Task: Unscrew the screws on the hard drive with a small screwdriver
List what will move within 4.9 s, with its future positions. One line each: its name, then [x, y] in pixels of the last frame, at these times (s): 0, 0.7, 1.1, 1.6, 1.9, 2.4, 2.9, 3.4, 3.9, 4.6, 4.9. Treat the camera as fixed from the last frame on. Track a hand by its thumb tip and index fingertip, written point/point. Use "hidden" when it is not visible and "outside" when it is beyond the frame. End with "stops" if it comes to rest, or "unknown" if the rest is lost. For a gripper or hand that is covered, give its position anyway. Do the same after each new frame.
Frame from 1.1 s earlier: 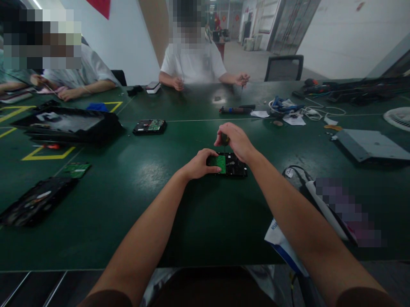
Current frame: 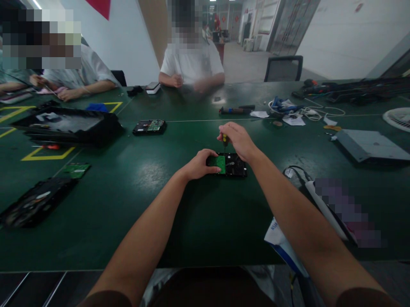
right hand: [220, 125]/[221, 133] [222, 122]/[222, 132] [226, 119]/[219, 133] [221, 123]/[220, 132] [222, 121]/[222, 131] [221, 125]/[221, 131] [221, 124]/[222, 130] [227, 120]/[218, 131] stops

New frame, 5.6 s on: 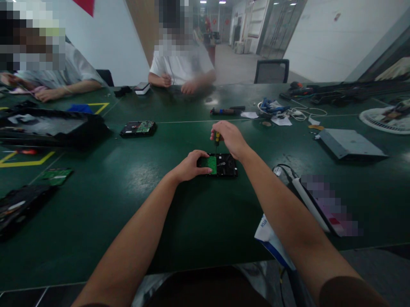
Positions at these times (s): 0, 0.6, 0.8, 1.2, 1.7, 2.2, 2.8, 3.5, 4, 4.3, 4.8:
right hand: [212, 124]/[213, 132] [215, 122]/[209, 134] [212, 123]/[215, 131] [218, 118]/[210, 132] [214, 122]/[211, 131] [214, 124]/[213, 129] [219, 117]/[209, 130] [210, 128]/[214, 130] [210, 130]/[210, 126] [210, 133]/[209, 127] [213, 130]/[213, 124]

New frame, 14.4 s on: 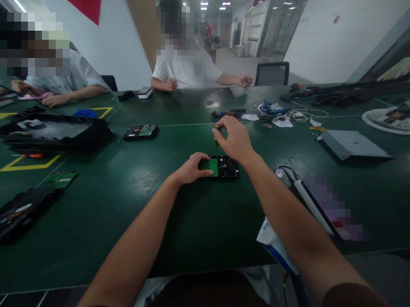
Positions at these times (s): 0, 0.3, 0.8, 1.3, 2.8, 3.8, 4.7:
right hand: [217, 131]/[216, 128] [219, 130]/[218, 126] [219, 129]/[219, 127] [217, 131]/[218, 126] [216, 129]/[218, 129] [216, 130]/[216, 128] [210, 136]/[215, 128]

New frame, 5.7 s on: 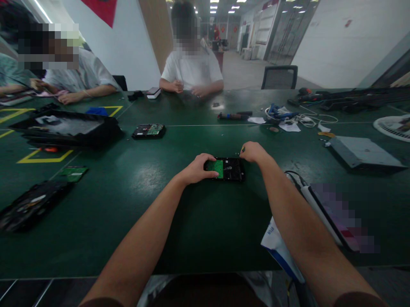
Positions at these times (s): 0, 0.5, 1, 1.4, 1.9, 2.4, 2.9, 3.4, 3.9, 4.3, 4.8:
small yellow and black screwdriver: [243, 149] [242, 149] [240, 146] [218, 156] [217, 157] stops
left hand: [217, 174]/[217, 160] [217, 174]/[217, 159] [211, 163]/[211, 158] [209, 160]/[210, 158] [217, 175]/[216, 160] stops
right hand: [241, 155]/[242, 154] [240, 154]/[241, 153] [237, 149]/[238, 149] [214, 160]/[215, 158] stops

